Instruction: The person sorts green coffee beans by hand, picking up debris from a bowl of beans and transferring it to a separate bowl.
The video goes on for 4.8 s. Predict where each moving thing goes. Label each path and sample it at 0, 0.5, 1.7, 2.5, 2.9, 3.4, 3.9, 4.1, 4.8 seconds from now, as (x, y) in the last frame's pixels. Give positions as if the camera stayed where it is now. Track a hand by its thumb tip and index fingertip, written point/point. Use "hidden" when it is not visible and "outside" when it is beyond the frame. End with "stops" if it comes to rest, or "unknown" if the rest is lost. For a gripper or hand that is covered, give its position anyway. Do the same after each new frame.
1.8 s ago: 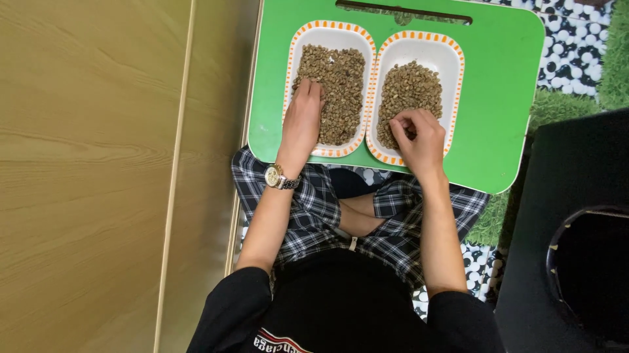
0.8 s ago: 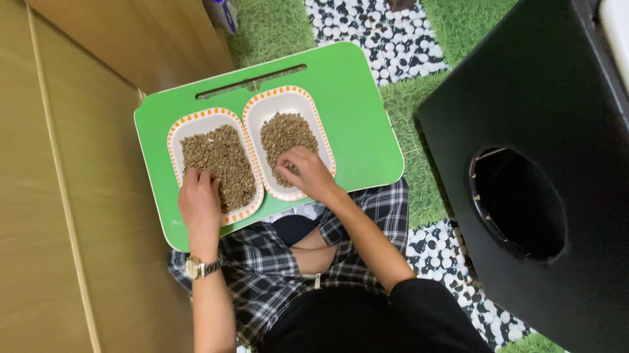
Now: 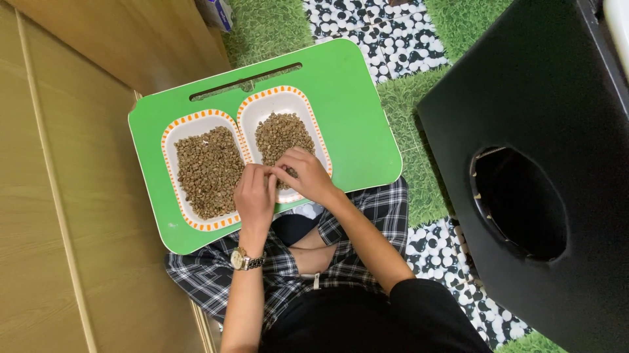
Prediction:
green coffee bean: hidden hidden hidden hidden hidden (218, 173) (285, 175) (290, 174) (296, 170)
left hand: (274, 173)/(271, 174) (282, 174)/(272, 177) (222, 187)/(223, 188) (209, 175)/(209, 170) (209, 170)/(210, 174) (218, 177)/(220, 174) (284, 177)/(285, 169) (288, 176)/(290, 170) (293, 173)/(295, 168)
right hand: (274, 169)/(276, 171) (275, 165)/(276, 166) (299, 179)/(310, 180) (297, 186)/(307, 189) (296, 187)/(306, 190) (296, 186)/(305, 188) (283, 178)/(285, 174) (287, 176)/(288, 172) (296, 173)/(295, 170)

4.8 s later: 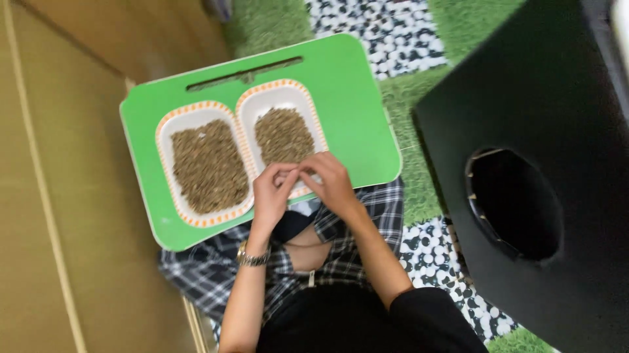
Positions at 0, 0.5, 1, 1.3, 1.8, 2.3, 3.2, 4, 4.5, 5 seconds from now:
left hand: (295, 172)/(298, 167) (295, 171)/(298, 165) (302, 171)/(301, 171) (307, 168)/(301, 180) (249, 177)/(248, 179) (239, 187)/(226, 179) (232, 186)/(225, 173) (214, 194)/(215, 181) (217, 194)/(215, 179) (221, 192)/(217, 179)
right hand: (299, 172)/(298, 168) (303, 170)/(304, 170) (310, 167)/(311, 169) (311, 168)/(312, 169) (292, 167)/(293, 165) (247, 183)/(246, 168) (244, 187)/(233, 171) (239, 185)/(229, 179) stops

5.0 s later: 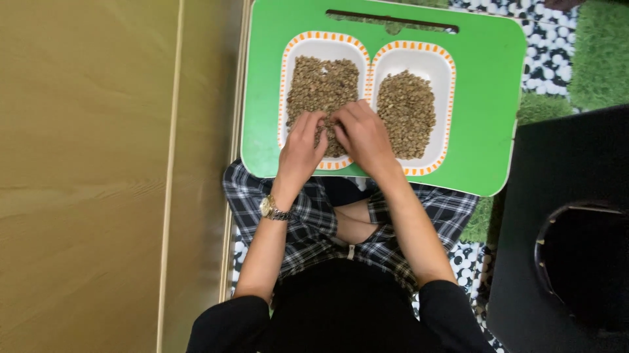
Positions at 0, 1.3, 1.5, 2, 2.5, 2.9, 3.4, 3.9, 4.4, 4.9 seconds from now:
green coffee bean: hidden (329, 129) (331, 129) (411, 149) hidden hidden hidden hidden hidden hidden
left hand: (322, 131)/(326, 116) (327, 132)/(330, 126) (328, 132)/(330, 125) (408, 153)/(414, 145) (424, 156)/(430, 147) (385, 141)/(387, 138) (332, 139)/(320, 134) (332, 136)/(330, 132) (333, 137)/(331, 132) (329, 141)/(327, 131)
right hand: (337, 128)/(335, 121) (416, 147)/(417, 145) (420, 151)/(422, 150) (427, 157)/(429, 156) (425, 159)/(424, 155) (426, 150)/(427, 149) (422, 152)/(424, 152) (422, 152)/(424, 152) (423, 152)/(424, 151) (426, 151)/(428, 148)

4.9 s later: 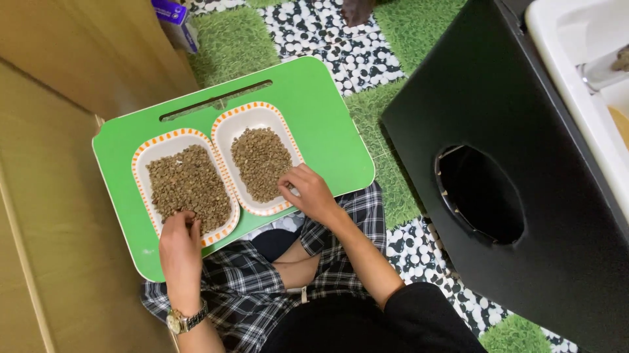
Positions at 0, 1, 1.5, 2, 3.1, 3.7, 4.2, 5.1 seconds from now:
left hand: (197, 226)/(191, 219) (197, 225)/(192, 220) (197, 224)/(193, 219) (200, 225)/(195, 220) (199, 225)/(196, 221) (199, 217)/(196, 213) (198, 204)/(192, 198) (201, 188)/(200, 188)

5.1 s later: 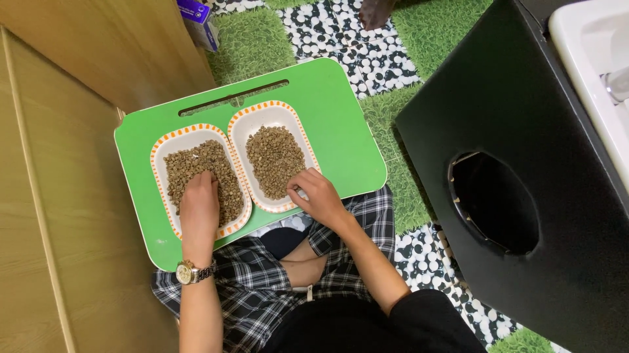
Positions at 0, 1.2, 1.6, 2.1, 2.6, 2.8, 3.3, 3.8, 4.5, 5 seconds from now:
left hand: (214, 183)/(213, 182) (294, 190)/(293, 192) (297, 194)/(292, 194) (298, 191)/(291, 194) (300, 193)/(291, 196) (301, 192)/(293, 196) (260, 217)/(256, 220) (202, 283)/(201, 282) (212, 291)/(211, 290) (211, 292)/(211, 291)
right hand: (290, 188)/(289, 189) (296, 186)/(293, 187) (297, 188)/(296, 189) (297, 189)/(296, 188) (299, 187)/(302, 186) (300, 187)/(302, 186) (287, 200)/(288, 194) (202, 195)/(197, 191) (195, 202)/(184, 197) (200, 201)/(190, 196)

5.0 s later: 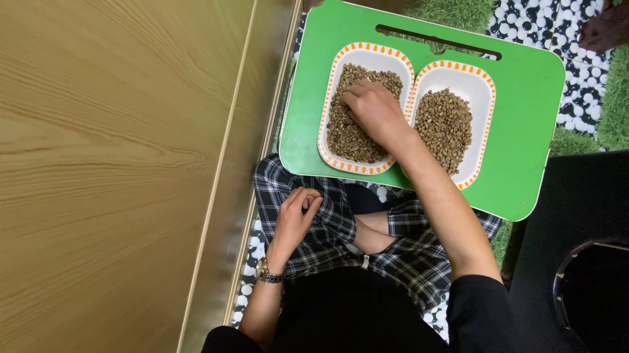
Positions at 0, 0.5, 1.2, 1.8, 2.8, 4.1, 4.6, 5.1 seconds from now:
left hand: (319, 199)/(319, 198) (322, 187)/(322, 184) (353, 109)/(350, 101) (339, 104)/(346, 88) (354, 125)/(364, 120) (348, 123)/(358, 111) (356, 124)/(363, 121) (350, 124)/(352, 118)
right hand: (353, 113)/(351, 103) (355, 104)/(356, 102) (420, 126)/(422, 124) (443, 155)/(448, 153) (346, 103)/(351, 89) (373, 115)/(374, 110) (361, 113)/(369, 110) (445, 152)/(449, 150)

